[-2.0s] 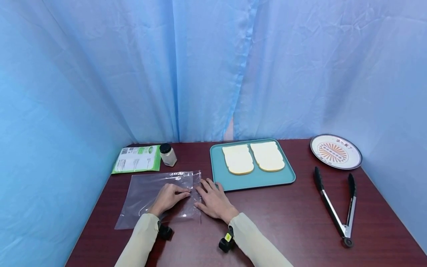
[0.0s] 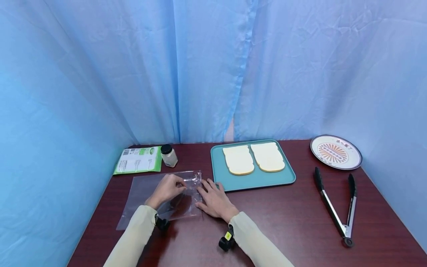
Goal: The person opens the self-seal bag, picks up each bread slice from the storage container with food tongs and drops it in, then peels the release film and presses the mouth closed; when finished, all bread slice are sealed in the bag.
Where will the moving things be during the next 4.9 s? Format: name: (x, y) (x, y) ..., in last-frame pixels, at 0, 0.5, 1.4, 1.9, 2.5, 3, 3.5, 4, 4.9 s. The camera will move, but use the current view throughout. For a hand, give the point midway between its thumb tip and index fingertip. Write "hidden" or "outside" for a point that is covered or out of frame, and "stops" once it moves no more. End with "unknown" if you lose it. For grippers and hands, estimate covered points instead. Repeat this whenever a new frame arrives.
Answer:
right hand: (200, 194) (202, 190) (235, 182) (262, 183) (295, 183) (320, 185) (340, 191) (342, 194) (341, 196)

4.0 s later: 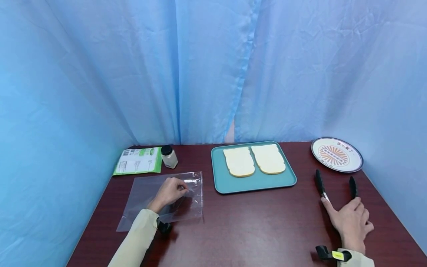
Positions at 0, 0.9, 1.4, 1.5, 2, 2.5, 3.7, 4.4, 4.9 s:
black-tipped metal food tongs: (342, 208) (342, 208) (344, 209) (345, 209) (344, 206) (337, 204) (311, 199) (294, 195) (289, 193)
right hand: (343, 197) (342, 199) (343, 202) (344, 203) (344, 200) (338, 199) (309, 191) (292, 187) (288, 185)

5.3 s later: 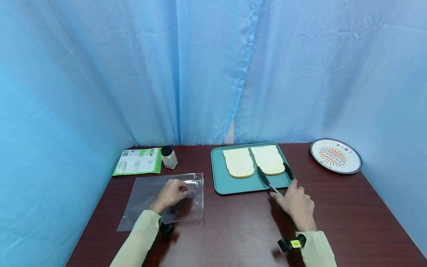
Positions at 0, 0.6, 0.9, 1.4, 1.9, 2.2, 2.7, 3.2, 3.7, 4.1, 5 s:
black-tipped metal food tongs: (286, 194) (287, 193) (288, 192) (292, 192) (298, 193) (295, 195) (287, 199) (277, 204) (271, 207) (264, 207) (256, 207)
white bread slice: (268, 159) (268, 159) (268, 157) (270, 155) (271, 154) (264, 156) (251, 164) (235, 175) (223, 186) (217, 189) (209, 195)
right hand: (286, 186) (288, 185) (289, 185) (291, 187) (297, 188) (296, 190) (288, 197) (278, 202) (269, 205) (263, 206) (255, 208)

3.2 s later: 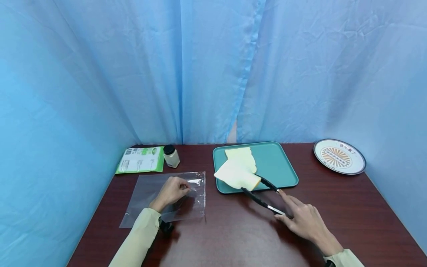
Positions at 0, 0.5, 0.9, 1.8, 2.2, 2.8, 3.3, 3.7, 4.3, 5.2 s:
black-tipped metal food tongs: (279, 204) (273, 207) (266, 207) (258, 207) (258, 206) (250, 204) (245, 203) (239, 202) (234, 200) (226, 200)
white bread slice: (237, 174) (226, 185) (219, 188) (212, 195) (212, 195) (204, 197) (199, 197) (195, 198) (190, 197) (183, 198)
right hand: (280, 202) (271, 205) (265, 206) (257, 208) (257, 207) (249, 205) (244, 204) (239, 202) (233, 201) (226, 199)

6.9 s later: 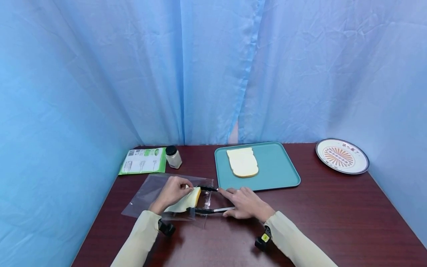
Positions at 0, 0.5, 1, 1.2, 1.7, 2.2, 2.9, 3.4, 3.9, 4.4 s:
black-tipped metal food tongs: (223, 200) (223, 200) (220, 199) (220, 199) (220, 200) (219, 198) (216, 198) stops
right hand: (223, 200) (223, 199) (220, 199) (220, 199) (221, 201) (220, 199) (217, 198) stops

